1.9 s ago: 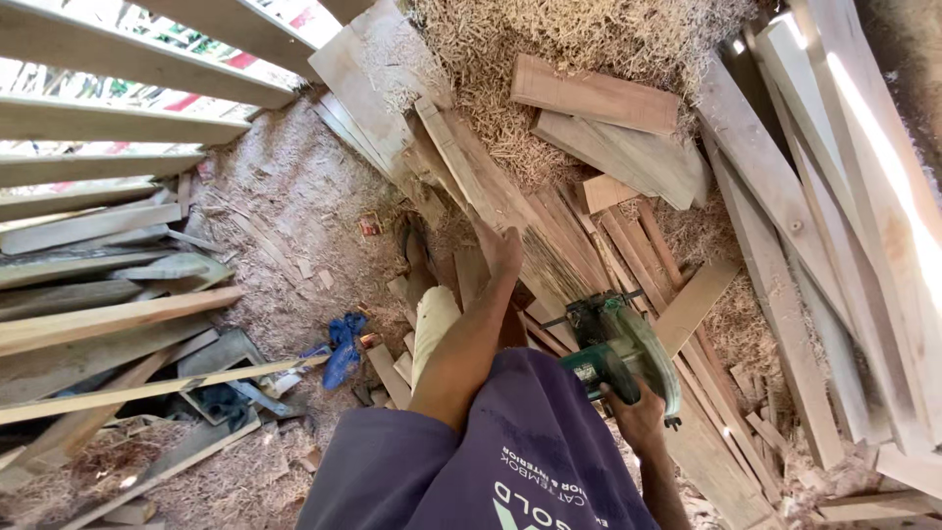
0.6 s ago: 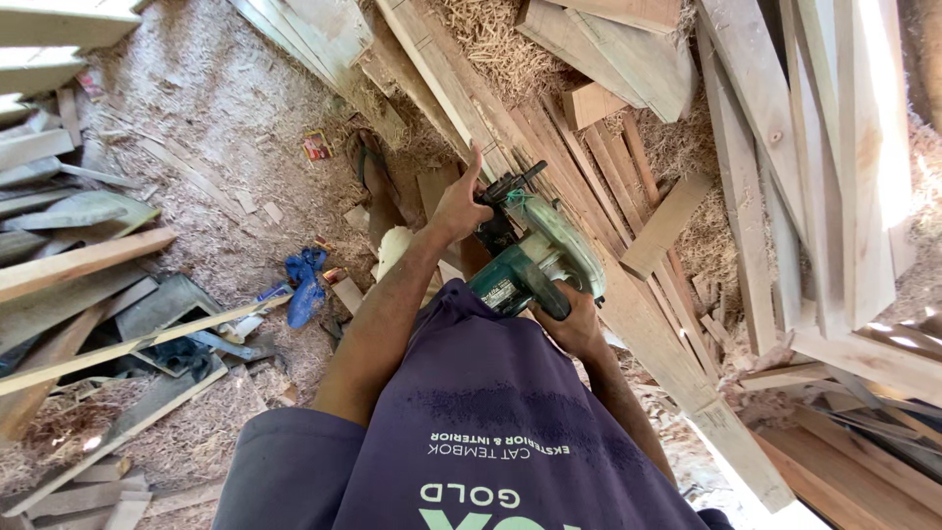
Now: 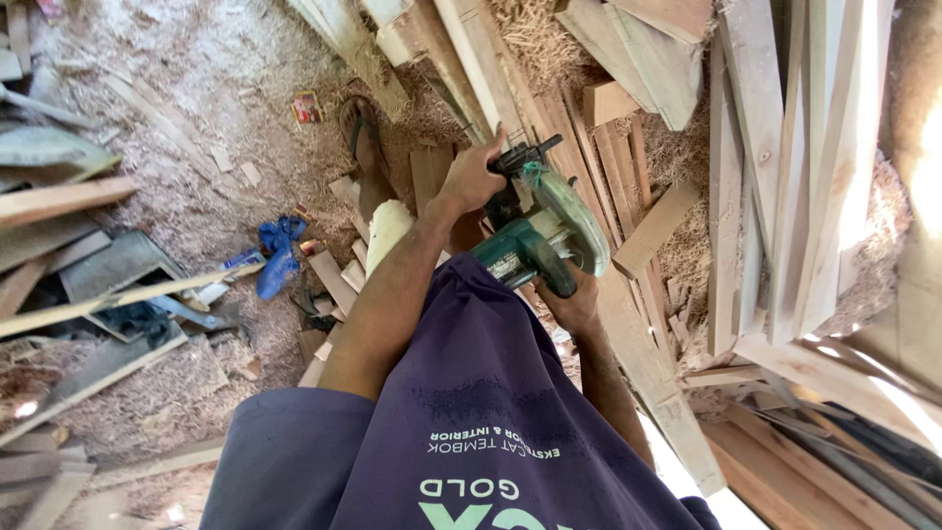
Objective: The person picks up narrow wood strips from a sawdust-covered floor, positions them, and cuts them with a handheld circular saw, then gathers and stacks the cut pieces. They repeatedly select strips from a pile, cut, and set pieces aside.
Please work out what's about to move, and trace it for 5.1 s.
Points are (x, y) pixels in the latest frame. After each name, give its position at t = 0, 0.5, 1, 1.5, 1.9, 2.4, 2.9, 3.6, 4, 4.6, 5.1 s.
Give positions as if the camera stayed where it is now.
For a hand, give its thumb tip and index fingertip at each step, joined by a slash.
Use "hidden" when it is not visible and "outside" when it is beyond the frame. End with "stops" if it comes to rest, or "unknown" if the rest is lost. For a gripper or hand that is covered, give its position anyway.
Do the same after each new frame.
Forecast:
green handheld circular saw: (545, 228) (543, 208) (544, 198) (539, 186) (536, 182) (526, 193) (554, 276) (603, 281) (603, 279) (553, 235) (553, 230)
short pale wood plank: (478, 66) (482, 57) (486, 45) (480, 28) (478, 27) (474, 32) (444, 51) (481, 81) (461, 76) (467, 59) (464, 47)
left hand: (501, 182)/(503, 122) (501, 158)/(511, 118) (502, 147)/(514, 111) (499, 133)/(514, 101) (496, 128)/(511, 95) (488, 139)/(497, 96) (481, 69)/(420, 30) (493, 90)/(501, 73) (477, 114)/(492, 103) (511, 170)/(472, 104) (505, 189)/(497, 119)
right hand: (537, 280)/(544, 275) (537, 260)/(544, 257) (539, 249)/(545, 245) (533, 238)/(539, 234) (530, 233)/(535, 227) (522, 241)/(528, 238) (547, 323)/(547, 310) (588, 312)/(592, 301) (590, 311)/(592, 302) (556, 287)/(560, 285) (554, 281)/(555, 268)

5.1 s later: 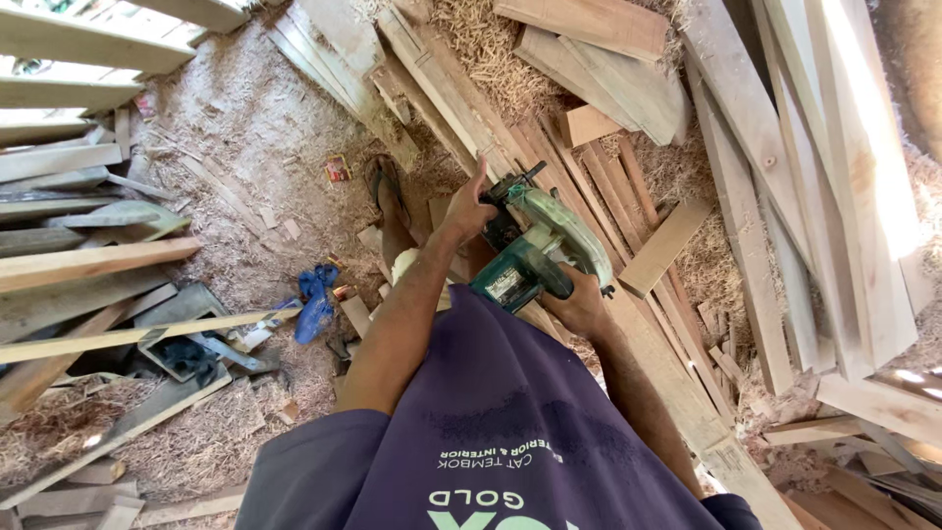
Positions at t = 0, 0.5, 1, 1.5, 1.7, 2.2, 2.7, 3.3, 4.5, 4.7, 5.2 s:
green handheld circular saw: (540, 246) (535, 239) (526, 222) (517, 204) (514, 199) (509, 190) (505, 188) (514, 207) (582, 262) (581, 267) (574, 290)
short pale wood plank: (442, 91) (440, 88) (450, 88) (441, 76) (441, 71) (435, 63) (437, 65) (440, 74) (458, 56) (470, 63) (626, 6)
left hand: (493, 212)/(480, 150) (490, 204)/(484, 146) (483, 185)/(484, 144) (474, 168)/(478, 130) (471, 162)/(476, 124) (467, 155)/(471, 114) (464, 147)/(467, 108) (473, 167)/(470, 135) (463, 30)/(448, 32) (485, 24)/(475, 26) (671, 229)/(650, 229)
right hand: (542, 293)/(545, 282) (536, 288)/(539, 283) (528, 272)/(535, 268) (521, 254)/(527, 251) (517, 249)/(522, 246) (510, 239)/(514, 234) (506, 233)/(509, 227) (520, 256)/(523, 248) (582, 299)/(582, 284) (578, 301)/(579, 284) (560, 314)/(560, 299)

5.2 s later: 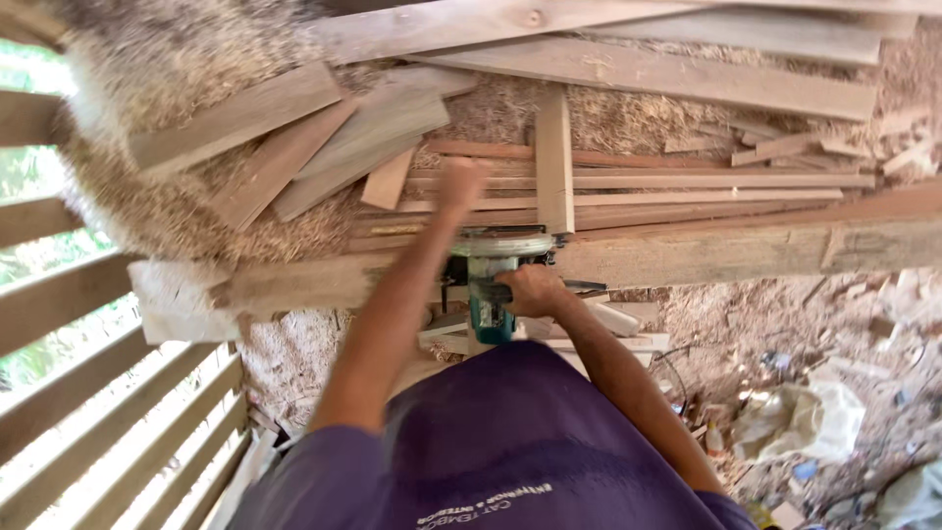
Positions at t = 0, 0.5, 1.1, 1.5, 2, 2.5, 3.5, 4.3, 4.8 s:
green handheld circular saw: (497, 272) (472, 273) (492, 247) (495, 231) (446, 292) (427, 301) (399, 288) (369, 286) (358, 285)
short tan wood plank: (553, 159) (566, 155) (320, 219) (274, 276) (290, 267) (287, 260) (277, 255) (266, 251) (259, 251)
left hand: (496, 152)/(489, 167) (607, 182)/(551, 160) (407, 258)/(386, 251) (341, 266)/(309, 287) (327, 257)/(308, 277) (395, 292)/(336, 269) (360, 282)/(328, 256) (333, 279)/(309, 253) (326, 280)/(304, 253)
right hand: (503, 305)/(498, 289) (490, 324)/(488, 302) (519, 275)/(510, 253) (520, 266)/(523, 246) (471, 333)/(475, 311) (444, 346)/(453, 328) (423, 327)/(432, 316) (398, 317)/(406, 307) (379, 322)/(386, 312)

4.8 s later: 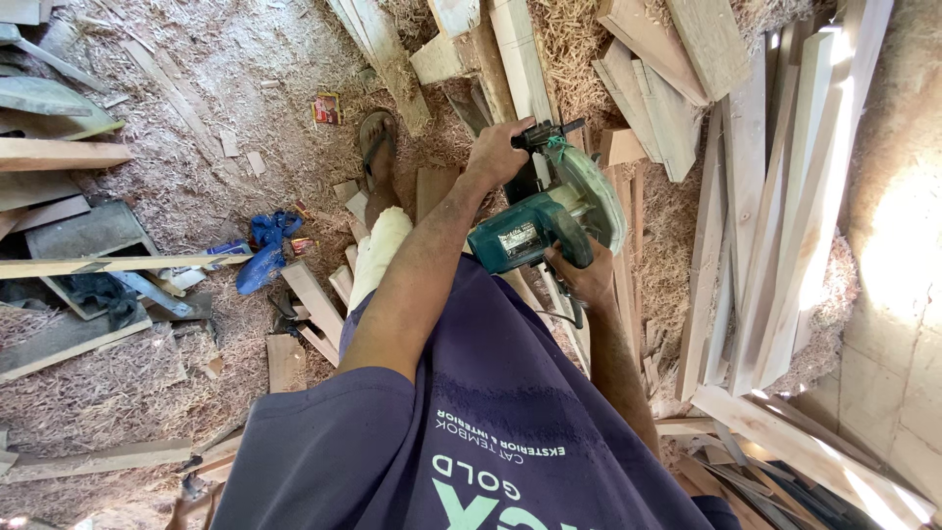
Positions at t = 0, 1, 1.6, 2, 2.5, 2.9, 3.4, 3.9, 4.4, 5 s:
green handheld circular saw: (556, 209) (549, 231) (602, 353) (606, 327) (563, 277) (549, 261) (552, 249) (555, 228) (552, 210) (554, 199)
short tan wood plank: (521, 62) (505, 67) (519, 117) (468, 84) (481, 81) (486, 71) (495, 74) (511, 71) (518, 60) (523, 51)
left hand: (520, 157)/(535, 119) (519, 162)/(517, 124) (539, 150)/(539, 122) (509, 141)/(519, 142) (518, 181)/(500, 116) (518, 212)/(521, 144) (523, 198)/(530, 144) (522, 177)/(532, 135) (521, 160)/(534, 117) (522, 147)/(535, 104)
right hand: (547, 251)/(555, 253) (545, 280)/(553, 274) (587, 378)/(591, 374) (592, 352)/(594, 348) (552, 322)/(555, 320) (544, 308)/(547, 304) (547, 298)/(553, 297) (549, 278)/(556, 279) (551, 263)/(559, 265) (550, 250)/(557, 253)

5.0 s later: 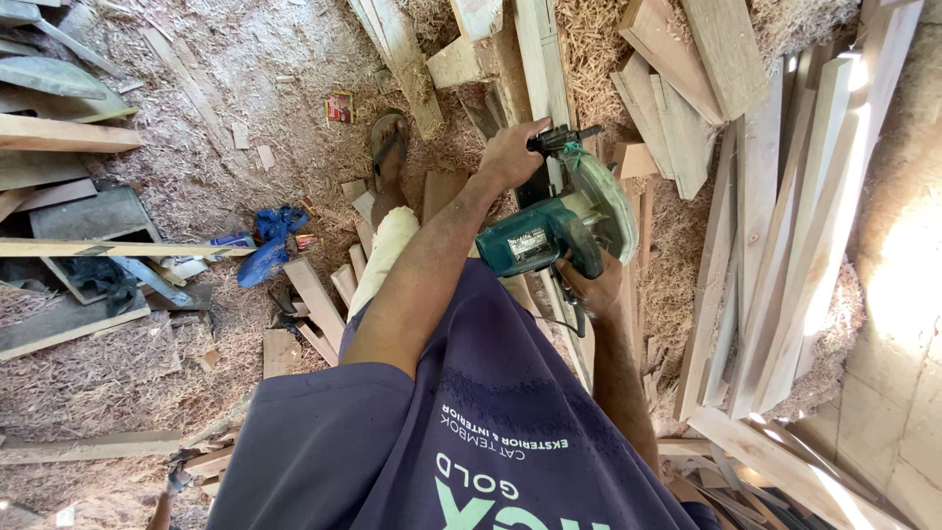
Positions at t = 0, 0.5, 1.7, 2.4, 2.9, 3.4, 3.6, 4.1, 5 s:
green handheld circular saw: (567, 211) (564, 205) (588, 315) (581, 273) (583, 270) (601, 260) (606, 253) (609, 247) (601, 281)
short tan wood plank: (542, 63) (541, 59) (497, 111) (540, 58) (720, 7) stops
left hand: (538, 157)/(553, 116) (538, 149)/(554, 107) (575, 126)/(549, 121) (668, 93)/(620, 77) (520, 207)/(505, 183) (389, 334)/(389, 330) (420, 359)/(422, 351) (437, 367)/(441, 357) (448, 438)/(446, 437)
right hand: (560, 261)/(566, 265) (558, 256)/(562, 254) (582, 350)/(586, 342) (585, 313)/(584, 294) (592, 311)/(590, 299) (604, 293)/(607, 287) (608, 288)/(617, 272) (615, 296)/(616, 288) (607, 313)/(611, 311)

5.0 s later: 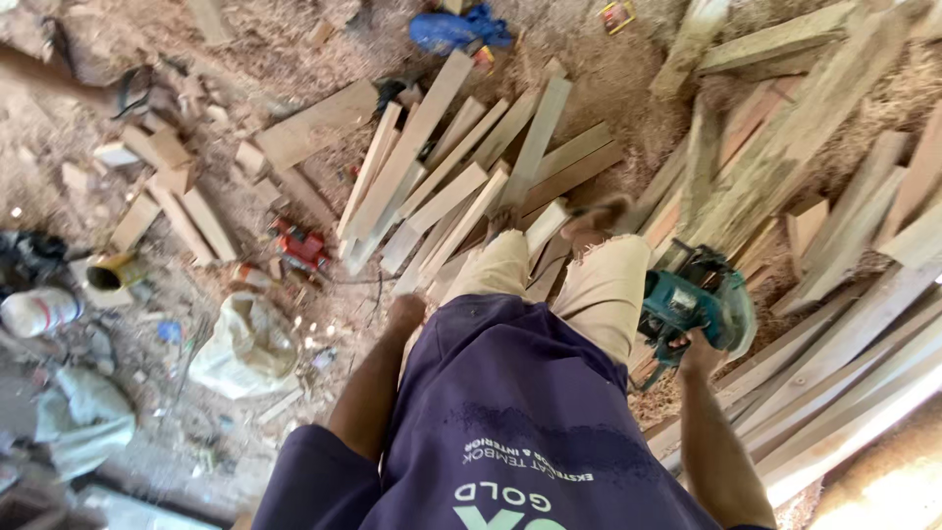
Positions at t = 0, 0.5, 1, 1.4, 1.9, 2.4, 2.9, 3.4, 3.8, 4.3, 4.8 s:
green handheld circular saw: (695, 306) (697, 303) (668, 349) (618, 398) (613, 407) hidden hidden hidden hidden hidden hidden
pair of narrow pinkish wood strips: (464, 228) (464, 228) (464, 228) (464, 228) (464, 228) (464, 228) (476, 221) (479, 213) (483, 213) (490, 240) (486, 234)
pair of pale wood strips: hidden hidden hidden hidden (459, 276) (459, 276) (473, 284) (500, 290) (495, 280) stops
left hand: (428, 305)/(425, 304) (398, 305)/(399, 308) (364, 347)/(366, 347) (331, 406)/(329, 409) (329, 353)/(333, 353) (417, 317)/(419, 308) (436, 290)/(432, 260) (441, 276)/(431, 251) (454, 281)/(445, 256) (446, 264)/(440, 248) (435, 233)/(422, 203)
right hand: (690, 323)/(696, 325) (687, 320)/(697, 319) (661, 361)/(664, 357) (610, 420)/(612, 422) (471, 379)/(476, 377) (454, 279)/(464, 280) (459, 289)/(468, 282) (495, 315)/(495, 304) (483, 306)/(479, 300) (464, 289)/(486, 295) (449, 292)/(477, 292)

